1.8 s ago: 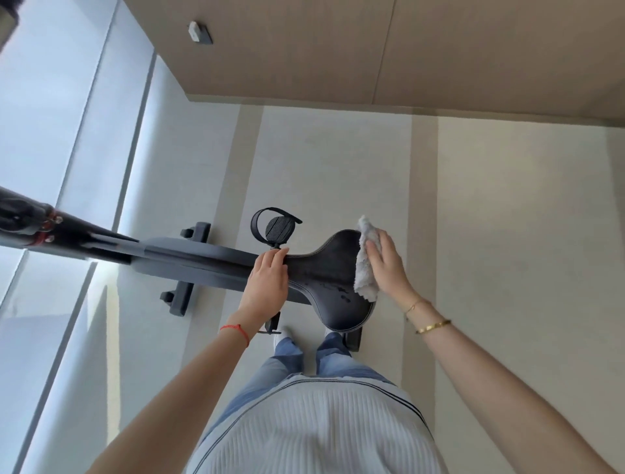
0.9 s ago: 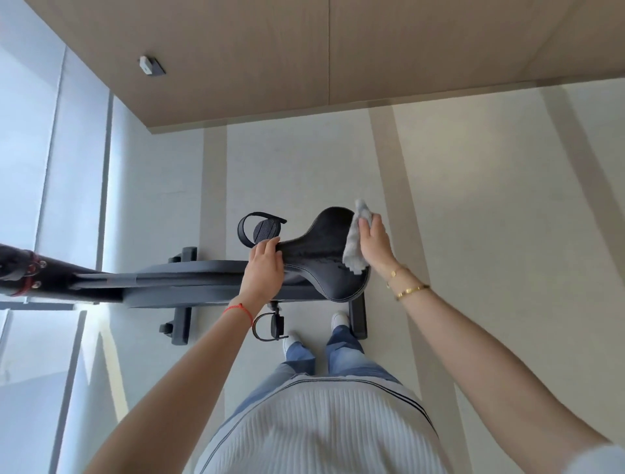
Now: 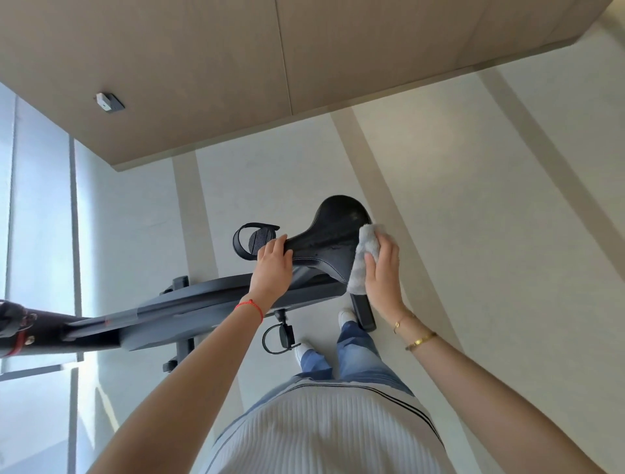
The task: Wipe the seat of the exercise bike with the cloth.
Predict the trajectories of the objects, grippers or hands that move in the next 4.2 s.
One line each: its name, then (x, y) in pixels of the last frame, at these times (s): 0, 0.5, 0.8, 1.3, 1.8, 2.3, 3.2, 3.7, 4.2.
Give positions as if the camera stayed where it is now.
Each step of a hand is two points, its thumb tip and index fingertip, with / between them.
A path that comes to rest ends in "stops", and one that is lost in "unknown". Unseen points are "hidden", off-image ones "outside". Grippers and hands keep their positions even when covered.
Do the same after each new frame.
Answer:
grey cleaning cloth: (363, 257) (362, 264) (358, 260) (363, 264) (361, 238) (342, 211) (335, 209) (342, 230) (352, 246)
left hand: (288, 250)/(283, 235) (288, 251)/(283, 236) (287, 252)/(283, 236) (287, 252)/(283, 236) (287, 247)/(285, 240) (288, 245)/(286, 236) (285, 246)/(277, 232) (277, 268)/(273, 237) (280, 270)/(272, 238)
right hand: (369, 253)/(372, 235) (374, 256)/(380, 254) (374, 248)/(383, 248) (371, 256)/(378, 247) (368, 226)/(371, 223) (324, 195)/(326, 203) (343, 226)/(328, 214) (346, 256)/(340, 231) (351, 267)/(350, 240)

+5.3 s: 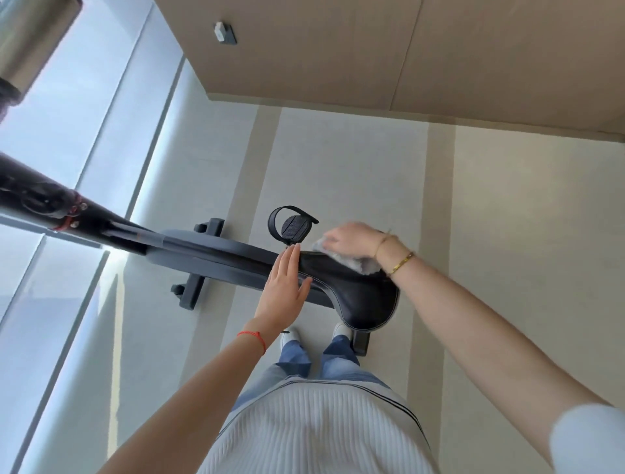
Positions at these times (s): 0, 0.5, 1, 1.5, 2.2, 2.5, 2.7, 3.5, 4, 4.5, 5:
grey cleaning cloth: (349, 259) (364, 254) (385, 288) (369, 311) (329, 268) (358, 288) (367, 267) (325, 263) (362, 237) (384, 261) (381, 297)
left hand: (307, 276)/(296, 245) (309, 274)/(297, 242) (306, 279)/(297, 246) (298, 282)/(296, 245) (295, 283)/(294, 245) (294, 283)/(295, 245) (296, 281)/(295, 244) (305, 282)/(296, 243) (302, 282)/(296, 244) (300, 285)/(295, 246) (297, 286)/(294, 246)
right hand: (325, 237)/(331, 247) (352, 235)/(358, 236) (399, 272)/(399, 281) (376, 313)/(386, 315) (321, 290)/(325, 258) (351, 303)/(363, 277) (362, 272)/(376, 248) (319, 249)/(334, 257) (364, 224)/(372, 235) (395, 256)/(395, 259) (390, 300)/(389, 305)

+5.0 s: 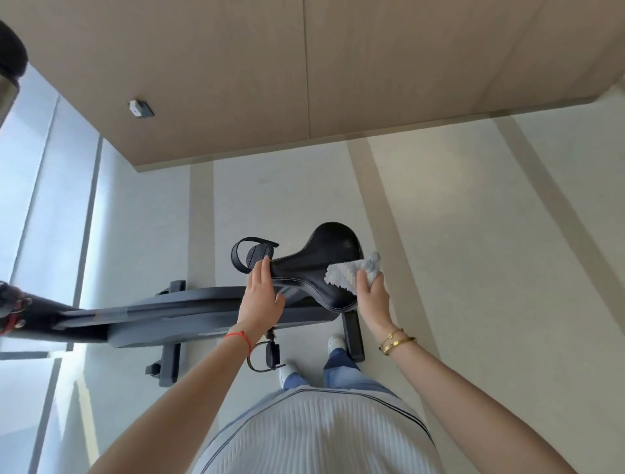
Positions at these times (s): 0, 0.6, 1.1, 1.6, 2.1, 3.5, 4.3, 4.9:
grey cleaning cloth: (352, 273) (303, 263) (325, 263) (302, 258) (311, 249) (347, 283) (330, 268) (324, 248)
right hand: (359, 271)/(361, 278) (297, 293)/(298, 261) (321, 273)/(327, 247) (288, 246)/(305, 250) (302, 240)/(318, 240) (352, 280)/(355, 293) (324, 284)/(332, 256) (325, 247)/(328, 225)

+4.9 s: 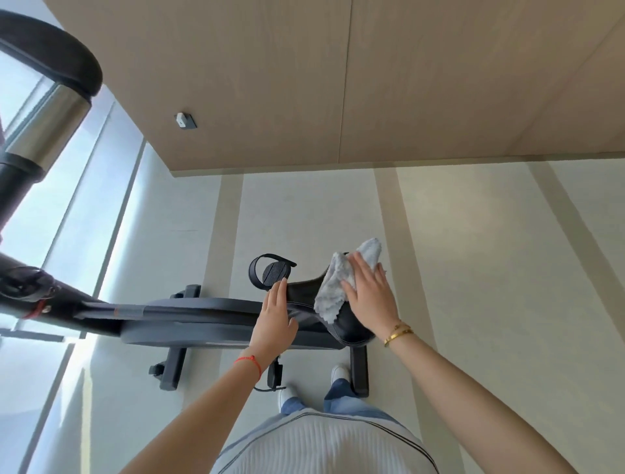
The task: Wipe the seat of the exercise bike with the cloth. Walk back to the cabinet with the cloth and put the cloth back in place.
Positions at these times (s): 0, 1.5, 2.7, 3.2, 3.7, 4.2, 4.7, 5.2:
grey cleaning cloth: (342, 280) (370, 322) outside outside outside hidden hidden hidden
left hand: (290, 316)/(282, 277) (298, 322)/(306, 298) outside outside outside unknown
right hand: (343, 279)/(349, 256) (371, 327)/(382, 320) outside outside outside unknown

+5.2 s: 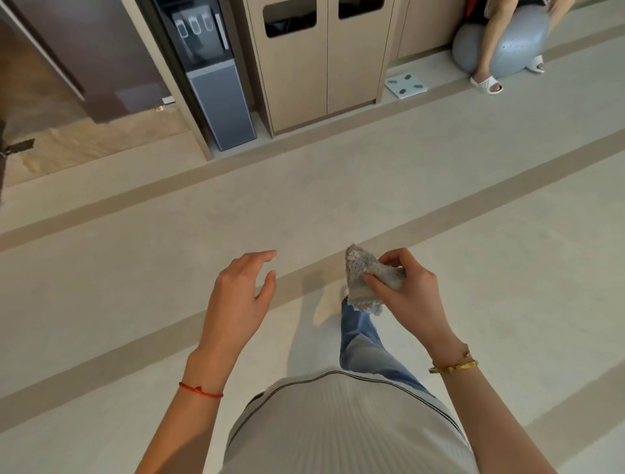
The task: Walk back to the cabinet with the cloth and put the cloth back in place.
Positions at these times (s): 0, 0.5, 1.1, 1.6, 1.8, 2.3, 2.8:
grey cleaning cloth: (367, 279) (364, 98) (315, 9) outside outside outside outside
left hand: (269, 274)/(273, 254) (301, 101)/(299, 93) (270, 7)/(268, 3) outside outside outside outside
right hand: (366, 277)/(380, 265) (365, 97)/(372, 88) (315, 7)/(321, 1) outside outside outside outside

